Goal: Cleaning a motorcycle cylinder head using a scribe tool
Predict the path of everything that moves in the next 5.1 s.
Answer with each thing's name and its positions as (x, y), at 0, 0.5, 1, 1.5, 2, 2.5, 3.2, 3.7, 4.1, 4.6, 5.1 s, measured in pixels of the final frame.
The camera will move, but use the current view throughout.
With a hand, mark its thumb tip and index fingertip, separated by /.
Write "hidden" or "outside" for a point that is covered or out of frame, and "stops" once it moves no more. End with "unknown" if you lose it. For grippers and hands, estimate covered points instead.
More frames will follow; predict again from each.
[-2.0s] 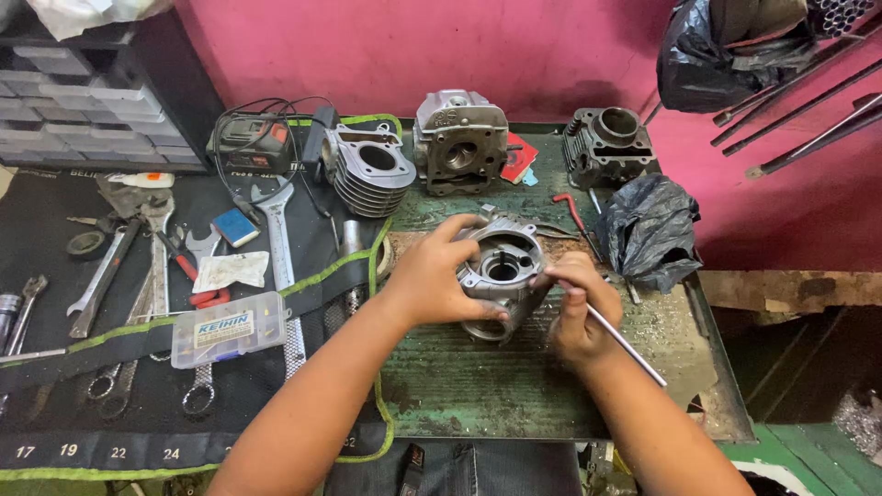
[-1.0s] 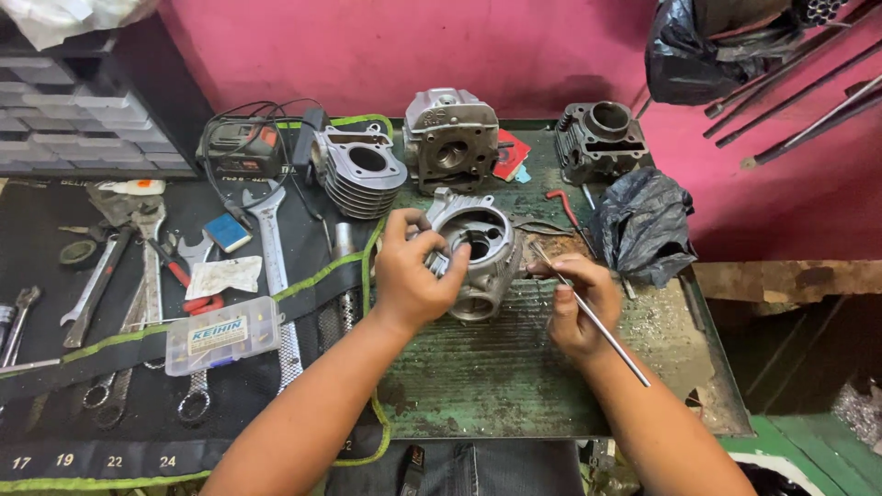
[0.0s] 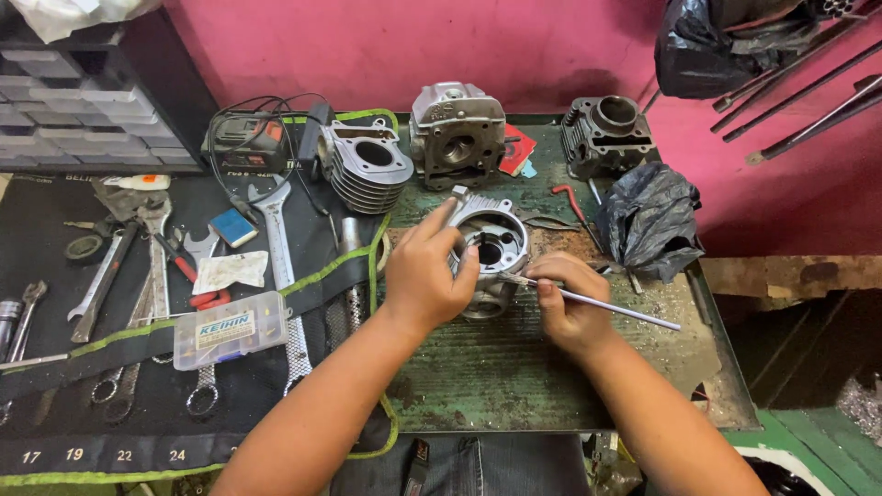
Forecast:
long metal scribe tool: (590, 302) (583, 299) (592, 312) (575, 320) (578, 319) (581, 316) (580, 326) (572, 327) (591, 322) (601, 316) (602, 310)
left hand: (473, 253)/(460, 251) (485, 266)/(469, 246) (471, 250)/(467, 251) (457, 235)/(470, 256) (457, 236)/(467, 259) stops
right hand: (540, 279)/(526, 276) (539, 285)/(523, 286) (536, 296)/(522, 293) (521, 297)/(511, 300) (524, 300)/(517, 303) (525, 292)/(519, 300) (522, 306)/(516, 311) (516, 304)/(507, 307) (535, 300)/(524, 306) (543, 294)/(536, 304) (545, 291)/(537, 299)

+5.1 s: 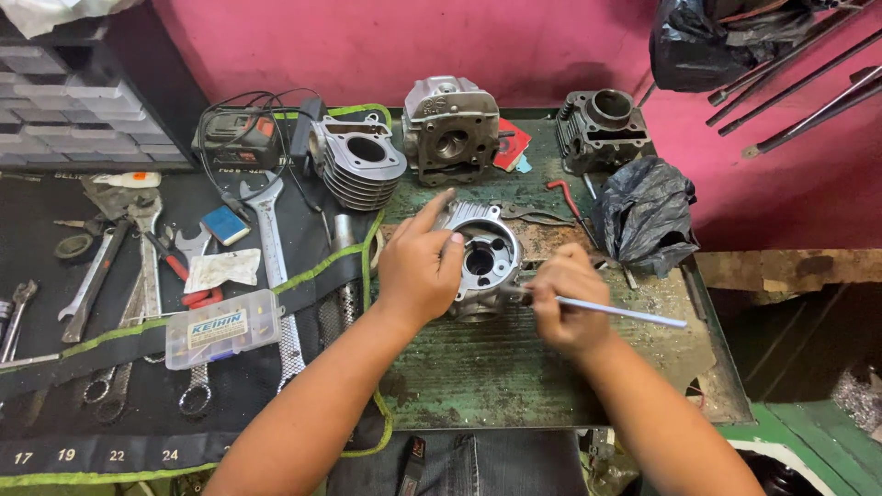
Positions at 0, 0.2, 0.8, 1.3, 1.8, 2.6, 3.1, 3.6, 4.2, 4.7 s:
long metal scribe tool: (595, 306) (599, 292) (612, 280) (543, 354) (579, 315) (575, 313) (558, 316) (570, 304) (583, 259) (616, 258)
left hand: (454, 236)/(458, 257) (457, 240)/(454, 257) (461, 243)/(456, 252) (455, 241)/(455, 250) (450, 244)/(454, 249) (437, 235)/(451, 249) stops
right hand: (538, 287)/(530, 295) (544, 275)/(538, 287) (560, 256)/(552, 272) (490, 319)/(487, 315) (520, 289)/(512, 298) (511, 293)/(506, 295) (499, 297)/(495, 299) (511, 289)/(510, 301) (537, 253)/(526, 275) (567, 244)/(545, 261)

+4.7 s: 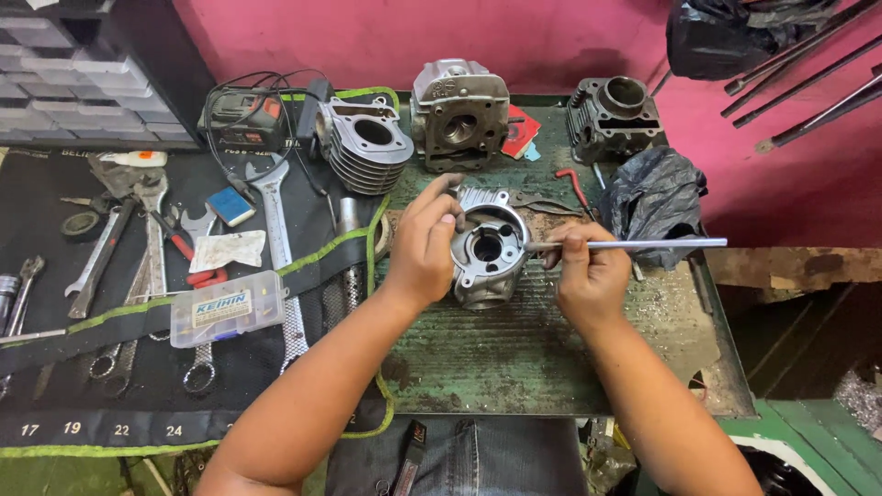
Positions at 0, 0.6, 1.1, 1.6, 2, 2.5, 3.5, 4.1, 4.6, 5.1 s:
long metal scribe tool: (624, 245) (598, 234) (604, 260) (578, 234) (617, 226) (605, 246) (554, 283) (547, 292) (602, 270) (634, 248)
left hand: (446, 220)/(457, 235) (449, 221)/(457, 234) (447, 218)/(458, 232) (447, 222)/(456, 232) (449, 220)/(458, 230) (449, 221)/(458, 231) (449, 219)/(457, 233) (442, 217)/(454, 233) (449, 220)/(460, 234) (513, 276)/(497, 265)
right hand: (575, 230)/(551, 247) (551, 233)/(534, 248) (546, 260)/(541, 252) (523, 250)/(521, 253) (561, 231)/(552, 236) (530, 251)/(530, 253) (496, 277)/(490, 273) (493, 292)/(492, 290) (534, 266)/(527, 270) (582, 230)/(573, 236)

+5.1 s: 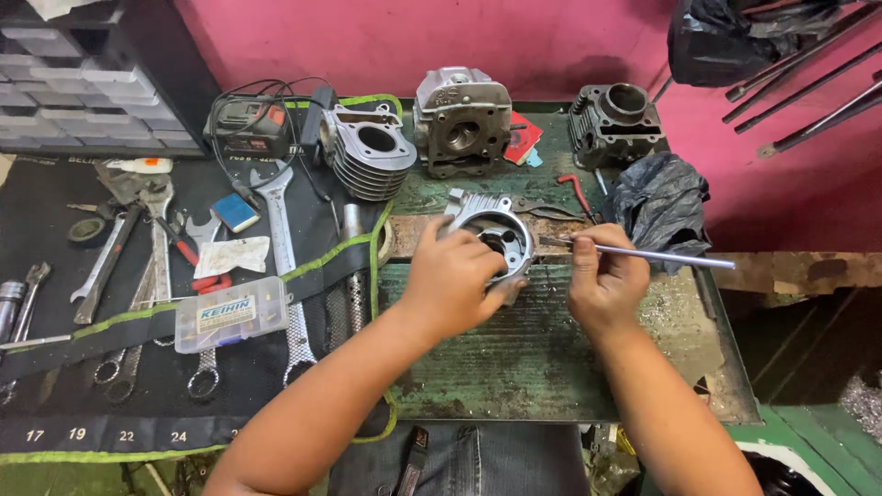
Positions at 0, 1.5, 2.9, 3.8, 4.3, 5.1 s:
silver motorcycle cylinder head: (491, 251) (506, 283) (504, 292) stops
long metal scribe tool: (637, 254) (635, 247) (617, 298) (659, 275) (634, 242) (639, 242)
left hand: (516, 282)/(500, 270) (509, 287)/(483, 260) (519, 315)/(523, 245) (522, 316)/(517, 272) (524, 313)/(518, 282) (519, 311)/(512, 284)
right hand: (585, 235)/(576, 242) (574, 244)/(567, 245) (546, 287)/(541, 298) (589, 265)/(582, 274) (580, 244)/(574, 256) (584, 244)/(577, 255)

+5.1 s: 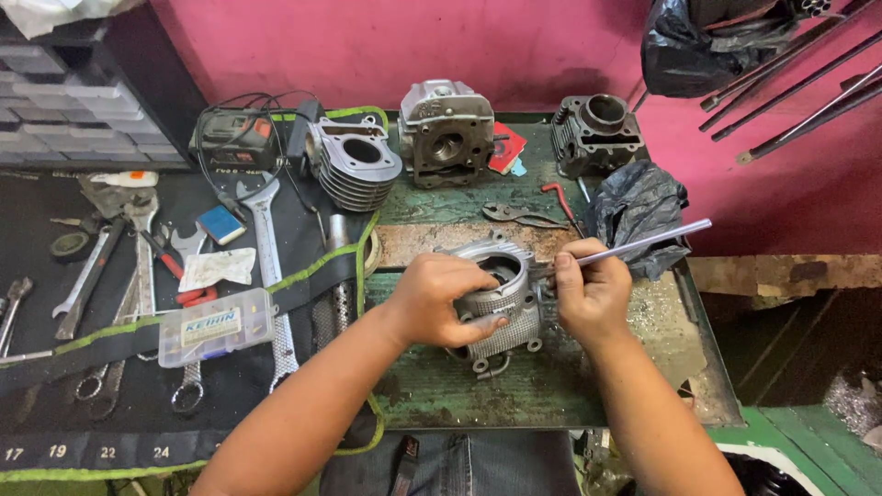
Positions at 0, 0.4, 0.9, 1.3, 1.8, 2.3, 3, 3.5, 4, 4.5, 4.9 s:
silver motorcycle cylinder head: (493, 300) (496, 303) (495, 298) (495, 300) (485, 277) (489, 278) (485, 278) (485, 278) (484, 279) (479, 277) (477, 275)
long metal scribe tool: (620, 249) (618, 230) (618, 235) (629, 245) (640, 271) (623, 274) (605, 308) (607, 310) (594, 308) (572, 317) (575, 318)
left hand: (503, 319)/(496, 292) (503, 318)/(500, 288) (516, 321)/(499, 283) (520, 317)/(499, 294) (496, 303)/(472, 277) (488, 293)/(479, 270) (499, 280)/(469, 271) (499, 279)/(471, 271) (483, 259)/(470, 273) (485, 259)/(475, 270) (483, 258)/(483, 267)
right hand: (567, 252)/(560, 263) (574, 237)/(562, 249) (571, 238)/(559, 250) (573, 247)/(561, 258) (585, 258)/(571, 264) (563, 260)/(555, 264) (548, 279)/(535, 278) (548, 279)/(537, 279) (535, 287)/(521, 284) (507, 294)/(496, 297) (508, 292)/(500, 290)

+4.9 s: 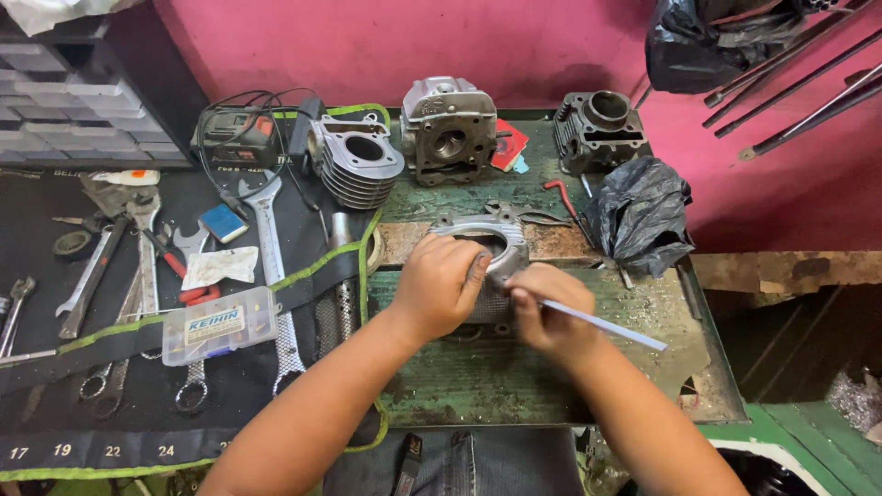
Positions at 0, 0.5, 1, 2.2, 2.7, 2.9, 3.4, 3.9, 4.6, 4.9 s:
long metal scribe tool: (579, 316) (583, 312) (594, 297) (598, 291) (603, 283) (589, 312) (613, 257) (611, 259) (600, 299) (583, 306)
left hand: (486, 256)/(486, 265) (490, 258)/(492, 258) (490, 259)/(493, 251) (492, 262)/(492, 254) (495, 264)/(495, 258) (494, 265)/(495, 255) (495, 262)/(502, 255) (504, 299)/(501, 249) (494, 296)/(506, 233) (495, 293)/(505, 232)
right hand: (511, 289)/(503, 288) (519, 284)/(509, 279) (533, 266)/(521, 264) (534, 265)/(525, 265) (544, 257)/(534, 260) (515, 285)/(507, 280) (544, 251)/(528, 257) (552, 245)/(538, 250) (524, 270)/(528, 267) (524, 266)/(534, 269)

